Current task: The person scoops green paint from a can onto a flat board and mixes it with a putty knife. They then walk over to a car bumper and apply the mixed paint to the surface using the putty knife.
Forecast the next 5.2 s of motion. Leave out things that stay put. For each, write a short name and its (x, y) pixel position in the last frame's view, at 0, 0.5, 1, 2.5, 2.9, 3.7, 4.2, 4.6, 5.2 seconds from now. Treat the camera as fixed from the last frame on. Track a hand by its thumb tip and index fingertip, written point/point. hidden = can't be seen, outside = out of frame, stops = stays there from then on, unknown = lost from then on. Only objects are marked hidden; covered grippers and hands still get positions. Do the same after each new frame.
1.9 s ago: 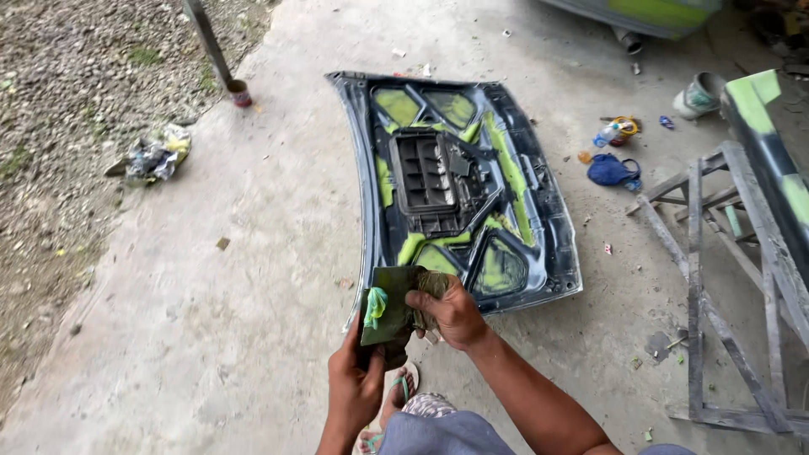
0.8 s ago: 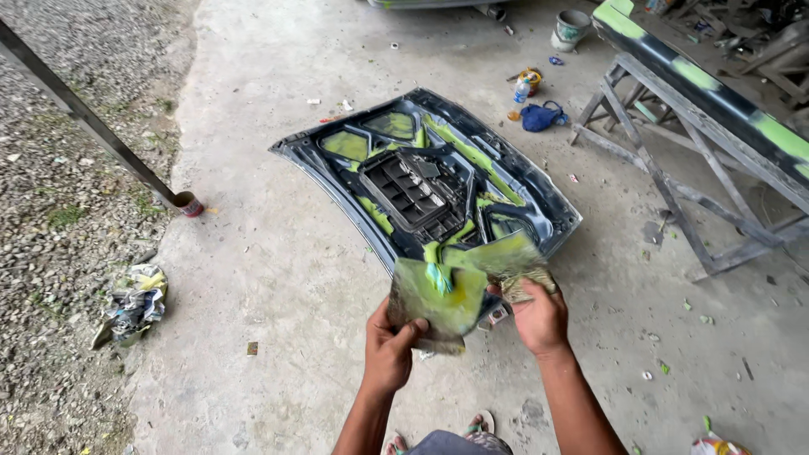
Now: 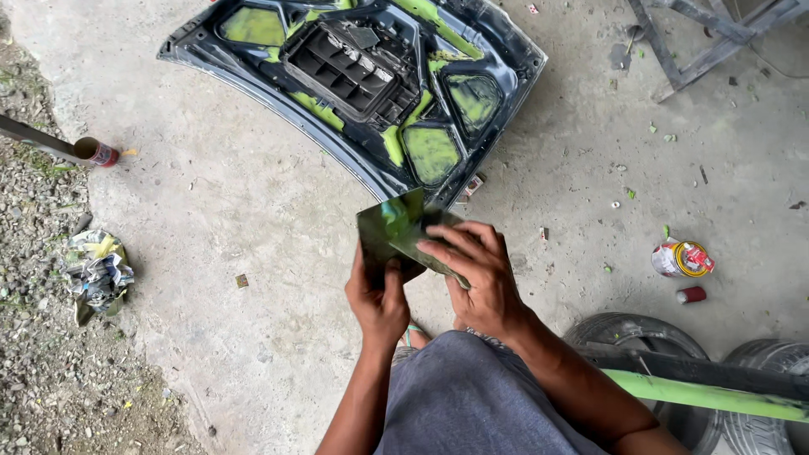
flat metal mixing board: (386, 235) (375, 264) (384, 265) (435, 286) (431, 304) (405, 253) (389, 251) (399, 274) (403, 255)
wide putty knife with crusted grip: (430, 243) (419, 262) (418, 269) (482, 266) (483, 259) (443, 258) (437, 264) (479, 261) (510, 245)
left hand: (394, 261)/(369, 227) (381, 288)/(360, 260) (390, 288)/(381, 264) (430, 307)/(422, 259) (422, 318)/(418, 299) (410, 280)/(403, 253) (399, 277)/(393, 253) (402, 294)/(395, 278) (397, 279)/(389, 264)
right hand: (449, 265)/(417, 245) (439, 289)/(411, 263) (427, 297)/(405, 268) (487, 272)/(479, 265) (507, 281)/(474, 270) (447, 284)/(426, 261) (428, 308)/(427, 269) (513, 287)/(477, 276) (524, 239)/(515, 219)

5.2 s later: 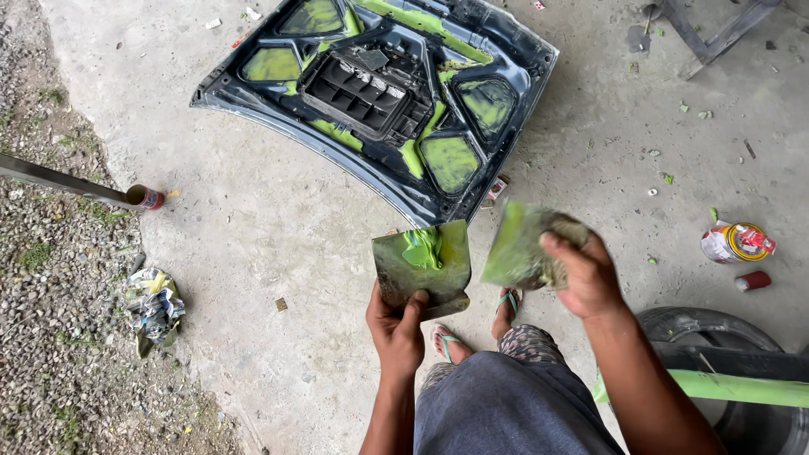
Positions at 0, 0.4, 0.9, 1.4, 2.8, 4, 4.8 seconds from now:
flat metal mixing board: (423, 268) (455, 292) (452, 297) (434, 265) (457, 296) (444, 291) (436, 267)
wide putty knife with crusted grip: (531, 248) (496, 259) (501, 259) (502, 254) (507, 245) (505, 285) (495, 254)
left hand: (420, 293)/(411, 278) (468, 310)/(451, 259) (451, 314)/(445, 303) (437, 288)/(427, 266) (449, 315)/(444, 300) (453, 308)/(448, 283) (444, 287)/(436, 264)
right hand: (544, 240)/(534, 221) (500, 245)/(496, 233) (544, 278)/(501, 278) (526, 270)/(501, 248) (549, 272)/(507, 261) (527, 294)/(506, 296) (518, 268)/(493, 243)

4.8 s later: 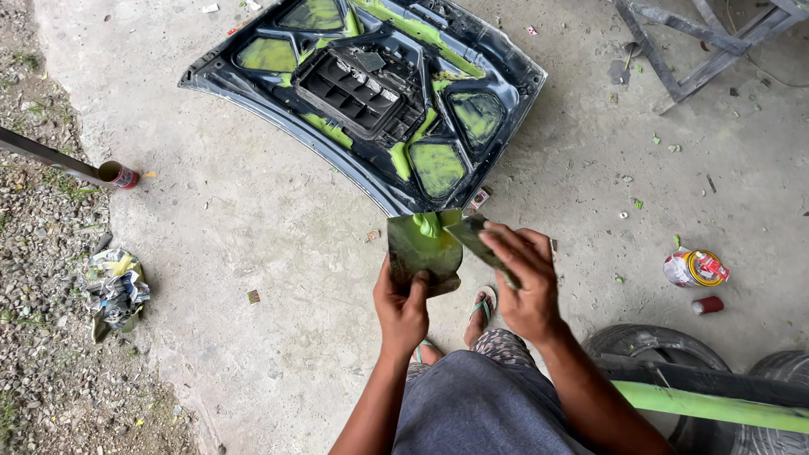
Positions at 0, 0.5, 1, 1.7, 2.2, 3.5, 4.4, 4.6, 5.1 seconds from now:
flat metal mixing board: (423, 253) (421, 253) (417, 262) (429, 280) (421, 267) (447, 283) (439, 271) (433, 269) (487, 270)
wide putty knife with crusted grip: (482, 244) (466, 250) (459, 257) (491, 254) (493, 250) (510, 250) (512, 251) (521, 248) (591, 260)
left hand: (430, 273)/(424, 250) (424, 276)/(405, 237) (423, 287)/(411, 254) (429, 296)/(421, 283) (425, 289)/(416, 265) (436, 302)/(428, 287) (427, 292)/(419, 276) (420, 290)/(409, 270) (467, 288)/(474, 269)
right hand: (502, 259)/(481, 232) (491, 267)/(464, 249) (477, 276)/(448, 260) (511, 266)/(488, 269) (500, 251)/(499, 237) (517, 247)/(503, 248) (525, 257)/(511, 254) (518, 240)/(499, 241) (576, 231)/(544, 207)

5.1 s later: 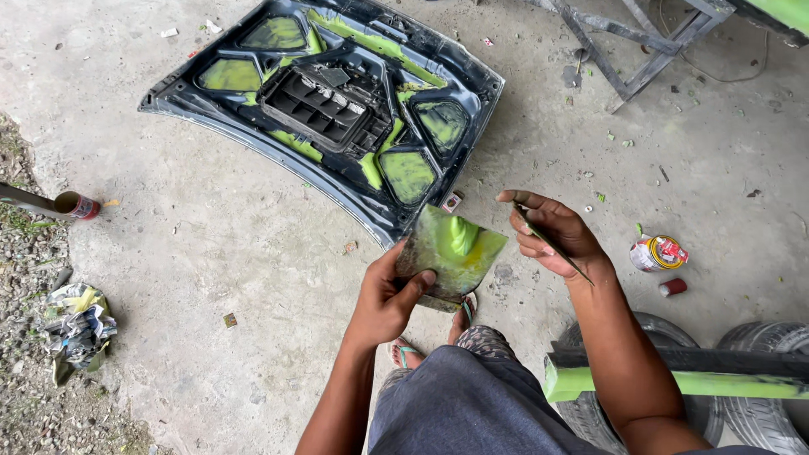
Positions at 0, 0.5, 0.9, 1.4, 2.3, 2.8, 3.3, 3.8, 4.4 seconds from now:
flat metal mixing board: (450, 257) (452, 253) (488, 274) (394, 276) (390, 243) (431, 244) (436, 265) (414, 235) (410, 239)
wide putty knife with crusted grip: (547, 240) (543, 239) (475, 228) (495, 213) (488, 222) (473, 234) (489, 220) (460, 234) (451, 243)
left hand: (433, 275)/(438, 256) (428, 269)/(436, 251) (458, 290)/(470, 263) (390, 286)/(400, 273) (383, 263)/(366, 237) (440, 285)/(430, 235) (430, 279)/(424, 262) (419, 257)/(406, 229) (411, 259)/(392, 223)
right hand: (531, 215)/(501, 196) (520, 216)/(491, 205) (478, 221)/(471, 203) (503, 208)/(500, 182) (501, 221)/(503, 202) (473, 228)/(473, 211) (510, 248)/(484, 239) (476, 257)/(443, 229) (471, 257)/(444, 238)

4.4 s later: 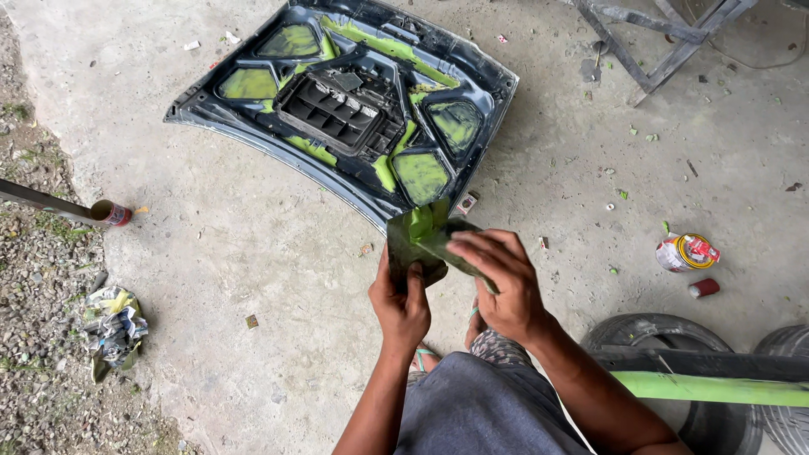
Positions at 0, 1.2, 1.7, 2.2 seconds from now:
flat metal mixing board: (415, 245) (426, 247) (419, 262) (412, 242)
wide putty knife with crusted grip: (455, 249) (482, 232) (477, 243) (493, 213)
left hand: (417, 265)/(396, 230) (443, 277)/(424, 231) (426, 279)/(420, 257) (411, 261)/(403, 249)
right hand: (475, 263)/(447, 244) (498, 229)/(500, 228) (495, 254)/(478, 254) (512, 222)/(490, 204)

